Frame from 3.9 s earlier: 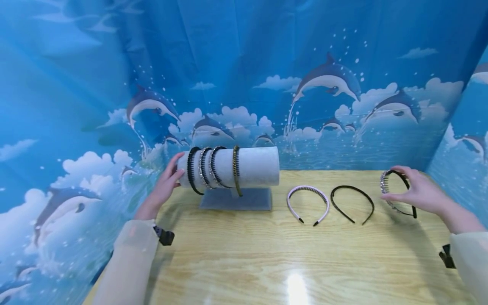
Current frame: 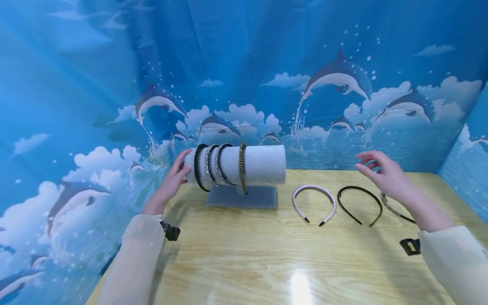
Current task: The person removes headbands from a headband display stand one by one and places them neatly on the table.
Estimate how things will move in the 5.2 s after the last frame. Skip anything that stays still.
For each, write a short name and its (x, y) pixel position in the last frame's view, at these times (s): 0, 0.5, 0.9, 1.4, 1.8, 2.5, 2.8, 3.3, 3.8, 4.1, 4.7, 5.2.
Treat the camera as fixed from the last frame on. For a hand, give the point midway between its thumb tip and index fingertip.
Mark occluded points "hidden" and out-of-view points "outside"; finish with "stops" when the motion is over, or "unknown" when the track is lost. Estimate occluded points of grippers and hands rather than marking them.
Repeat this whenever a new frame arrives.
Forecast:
gold and black beaded headband: (242, 168) (242, 168) (242, 168) (242, 168) (244, 168) (246, 168) (245, 167) (244, 167) (243, 167) (243, 166) (251, 164) (263, 163)
right hand: (356, 161) (290, 151) (258, 145) (238, 152) (236, 155) (239, 156) (238, 156) (238, 157) (239, 158) (239, 158) (247, 154) (259, 153)

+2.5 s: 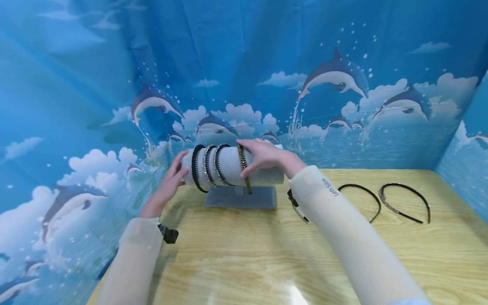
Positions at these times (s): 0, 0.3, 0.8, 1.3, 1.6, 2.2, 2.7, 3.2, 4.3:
gold and black beaded headband: (244, 168) (243, 167) (242, 167) (241, 167) (241, 166) (249, 164) (261, 163) (270, 164) (289, 162)
right hand: (236, 157) (236, 157) (235, 158) (237, 159) (237, 159) (244, 154) (257, 153) (267, 152) (290, 151)

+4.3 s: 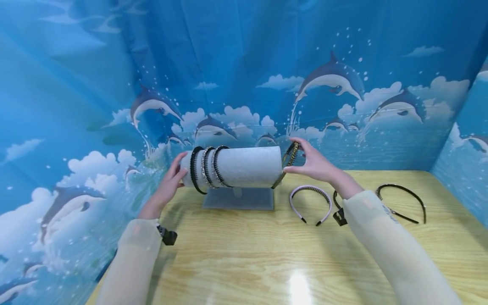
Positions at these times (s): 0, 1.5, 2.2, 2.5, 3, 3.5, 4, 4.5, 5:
gold and black beaded headband: (287, 164) (338, 247) (334, 254) (337, 256) (340, 261) (343, 260) (340, 261) (323, 261) (312, 260)
right hand: (287, 153) (324, 227) (312, 238) (313, 243) (315, 241) (335, 233) (333, 233) (321, 235) (316, 235)

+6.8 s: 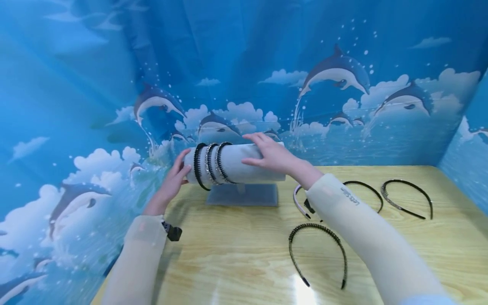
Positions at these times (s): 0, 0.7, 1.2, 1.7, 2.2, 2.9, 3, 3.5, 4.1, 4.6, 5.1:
black toothed headband with silver rhinestones: (221, 163) (221, 163) (220, 163) (222, 163) (227, 163) (241, 162) (241, 162) (250, 162) (261, 161) (272, 161) (269, 161)
right hand: (243, 148) (216, 155) (217, 158) (219, 159) (223, 157) (236, 155) (237, 156) (243, 157) (255, 157) (264, 156) (264, 155)

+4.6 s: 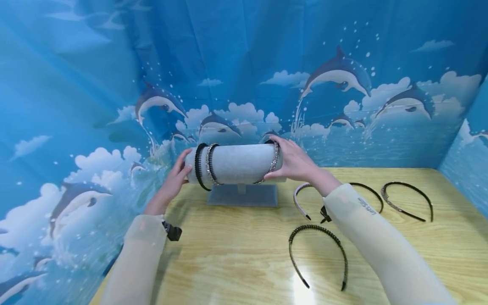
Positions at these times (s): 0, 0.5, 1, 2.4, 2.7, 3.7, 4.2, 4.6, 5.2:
black toothed headband with silver rhinestones: (273, 162) (270, 162) (272, 161) (300, 164) (312, 165) (373, 215) (387, 231) (389, 243) (389, 249)
right hand: (265, 157) (265, 156) (266, 155) (299, 159) (312, 159) (368, 203) (376, 218) (369, 228) (364, 233)

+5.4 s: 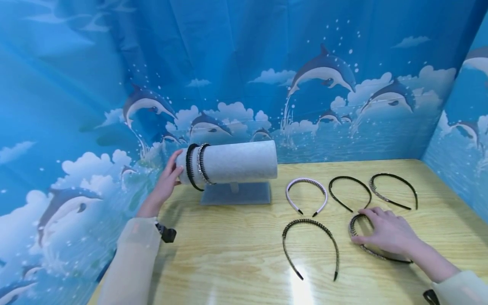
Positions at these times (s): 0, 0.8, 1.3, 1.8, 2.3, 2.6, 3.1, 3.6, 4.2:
black toothed headband with silver rhinestones: (379, 238) (382, 241) (383, 241) (371, 242) stops
right hand: (354, 226) (359, 222) (375, 219) (374, 223) (373, 224) (370, 195) (298, 147) (231, 141) (200, 155)

